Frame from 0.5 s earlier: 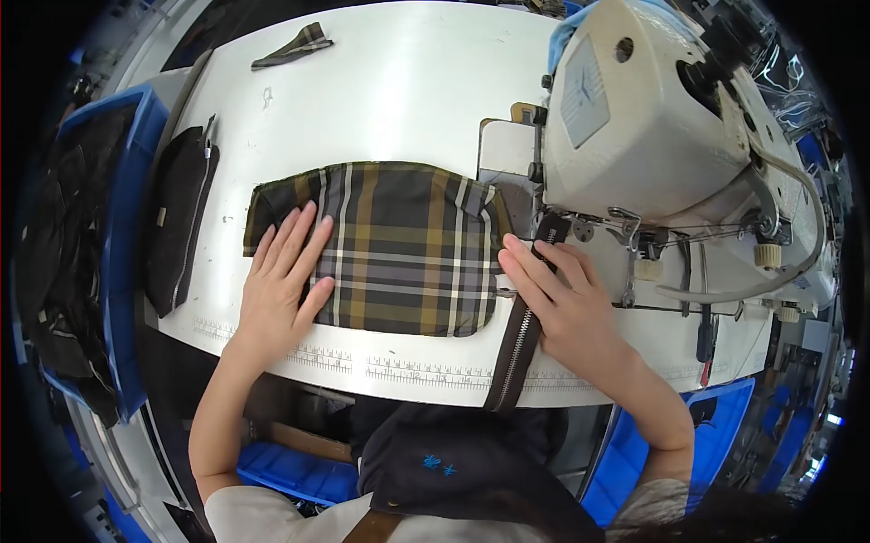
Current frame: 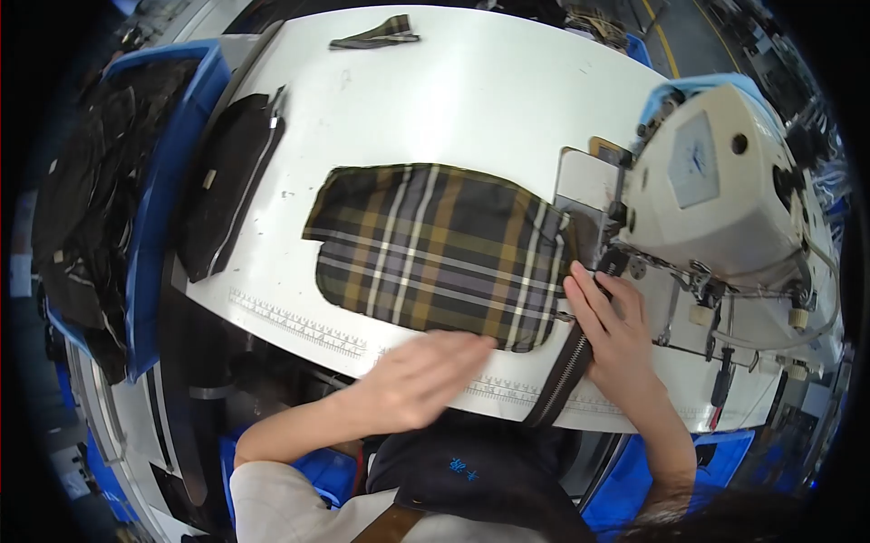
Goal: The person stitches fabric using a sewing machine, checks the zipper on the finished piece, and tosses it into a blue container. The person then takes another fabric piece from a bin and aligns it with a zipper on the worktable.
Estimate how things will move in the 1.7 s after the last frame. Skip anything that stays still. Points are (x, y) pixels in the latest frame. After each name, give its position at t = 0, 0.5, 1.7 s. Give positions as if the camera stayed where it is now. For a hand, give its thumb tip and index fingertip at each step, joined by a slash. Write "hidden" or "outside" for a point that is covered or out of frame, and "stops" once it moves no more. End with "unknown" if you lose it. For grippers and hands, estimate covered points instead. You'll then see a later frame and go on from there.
left hand: (448, 378)/(475, 346) (481, 376)/(506, 328) (490, 310)/(508, 300)

